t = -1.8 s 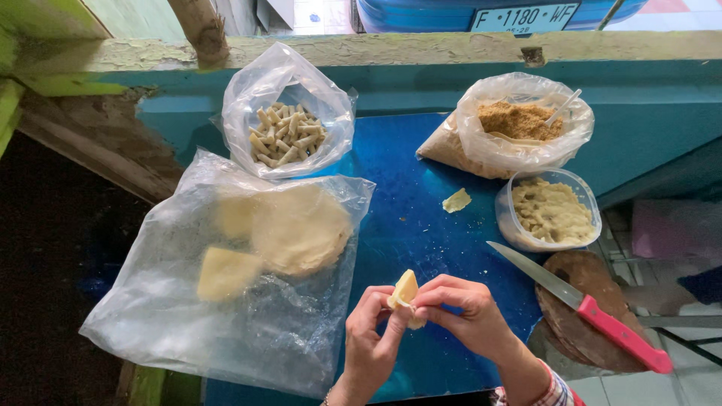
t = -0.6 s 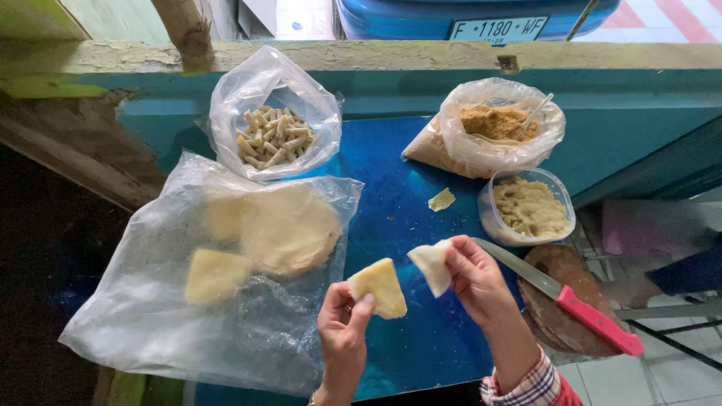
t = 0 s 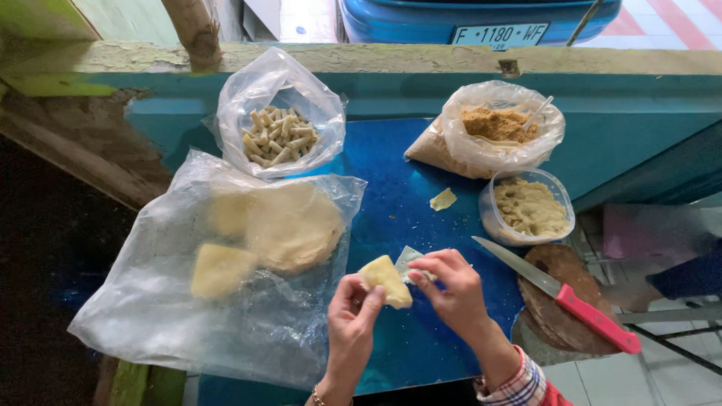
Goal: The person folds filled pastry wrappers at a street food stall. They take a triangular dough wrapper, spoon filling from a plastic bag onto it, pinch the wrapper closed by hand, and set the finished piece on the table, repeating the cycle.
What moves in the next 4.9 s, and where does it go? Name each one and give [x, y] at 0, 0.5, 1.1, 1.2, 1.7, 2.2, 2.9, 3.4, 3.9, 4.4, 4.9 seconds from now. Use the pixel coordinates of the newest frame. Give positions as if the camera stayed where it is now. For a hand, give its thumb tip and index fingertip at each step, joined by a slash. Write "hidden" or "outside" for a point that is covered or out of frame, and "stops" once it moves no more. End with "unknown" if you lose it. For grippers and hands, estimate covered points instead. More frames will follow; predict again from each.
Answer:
stack of yellow triangular wrappers: [386, 281] [400, 286] [399, 291] [400, 291] [400, 291] [399, 291] [404, 290] [403, 288] [397, 290] [399, 287] [369, 283]
thin translucent triangular wrapper: hidden hidden hidden hidden hidden hidden hidden hidden [411, 301] [419, 291] [458, 272]
left hand: [378, 290]/[374, 288] [394, 299]/[396, 298] [400, 306]/[398, 300] [399, 308]/[399, 300] [400, 309]/[399, 304] [401, 303]/[397, 300] [409, 307]/[404, 308] [406, 304]/[402, 306] [390, 302]/[392, 301] [396, 302]/[394, 301] [351, 292]/[361, 294]
right hand: [411, 273]/[415, 263] [408, 304]/[412, 290] [413, 308]/[412, 302] [415, 302]/[411, 301] [415, 306]/[411, 298] [415, 308]/[411, 302] [419, 303]/[414, 302] [417, 305]/[412, 305] [419, 295]/[415, 296] [436, 283]/[432, 277] [464, 268]/[469, 266]

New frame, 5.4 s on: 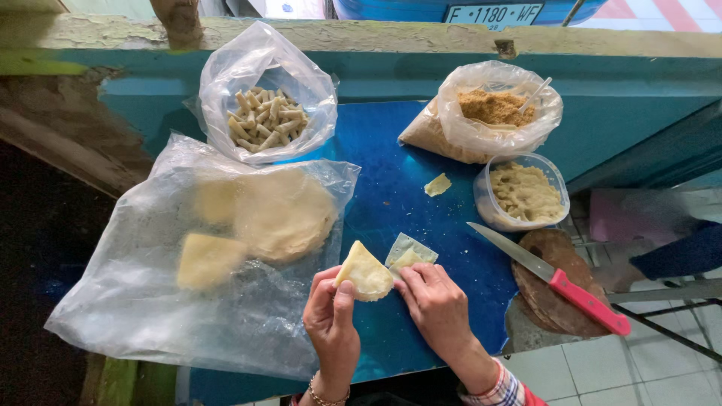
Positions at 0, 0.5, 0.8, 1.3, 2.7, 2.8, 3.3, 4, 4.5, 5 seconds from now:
stack of yellow triangular wrappers: [364, 274] [388, 278] [393, 278] [402, 285] [367, 273] [367, 272] [382, 275] [399, 285] [400, 279] [396, 285]
left hand: [346, 284]/[357, 285] [375, 277]/[382, 280] [390, 287]/[388, 293] [399, 296]/[396, 291] [352, 284]/[345, 282] [352, 284]/[346, 281] [371, 284]/[368, 279] [391, 294]/[397, 293] [401, 291]/[392, 291] [379, 289]/[377, 291]
right hand: [397, 282]/[402, 272] [425, 278]/[428, 268] [405, 296]/[405, 285] [423, 286]/[412, 275] [412, 305]/[407, 293] [416, 310]/[406, 296] [411, 314]/[414, 300] [411, 296]/[412, 288] [430, 285]/[413, 281] [438, 279]/[428, 268]

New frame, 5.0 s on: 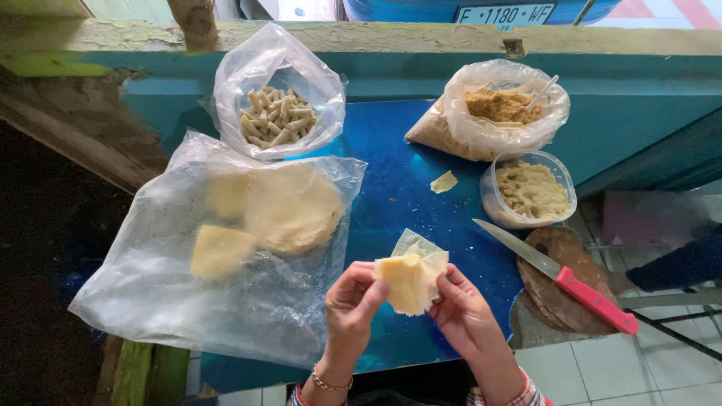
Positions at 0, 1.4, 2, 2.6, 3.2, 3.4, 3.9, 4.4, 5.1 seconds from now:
stack of yellow triangular wrappers: [402, 281] [376, 269] [337, 204] [315, 224] stops
thin translucent triangular wrapper: [431, 274] [416, 305] [425, 309] stops
left hand: [384, 284]/[382, 286] [359, 276]/[359, 279] [331, 225]/[299, 207] [399, 303]/[407, 285] [415, 279]/[408, 246] [410, 276]/[399, 244] [405, 274]/[402, 249] [403, 290]/[411, 264] [402, 304]/[410, 288]
right hand: [444, 276]/[435, 266] [412, 324]/[422, 300] [458, 288]/[459, 275] [526, 217]/[523, 206] [476, 250]/[450, 230] [444, 247]/[412, 224] [445, 237]/[416, 219] [448, 265]/[413, 250] [453, 284]/[422, 273]

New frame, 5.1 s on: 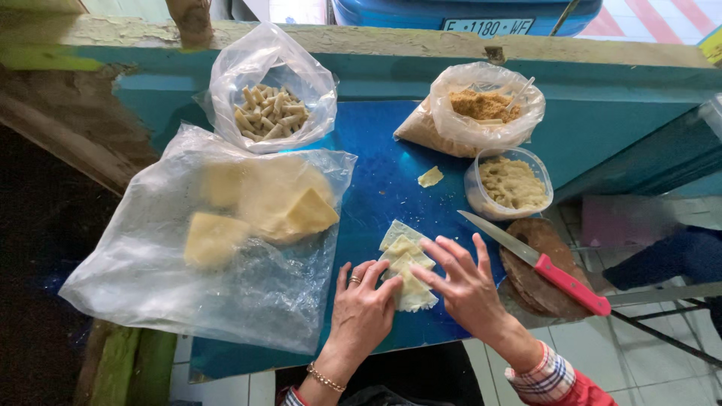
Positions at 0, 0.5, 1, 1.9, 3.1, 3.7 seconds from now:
clear plastic spoon: [518, 96] [518, 96] [518, 96] [478, 120] [430, 282] [430, 281]
left hand: [391, 297]/[398, 281] [392, 297]/[399, 280] [385, 297]/[391, 280] [380, 296]/[375, 295] [392, 301]/[402, 283] [392, 310]/[402, 294]
right hand: [440, 277]/[410, 266] [433, 282]/[405, 270] [442, 281]/[420, 273] [481, 111]/[478, 114] [432, 278]/[431, 276] [435, 278]/[435, 273]

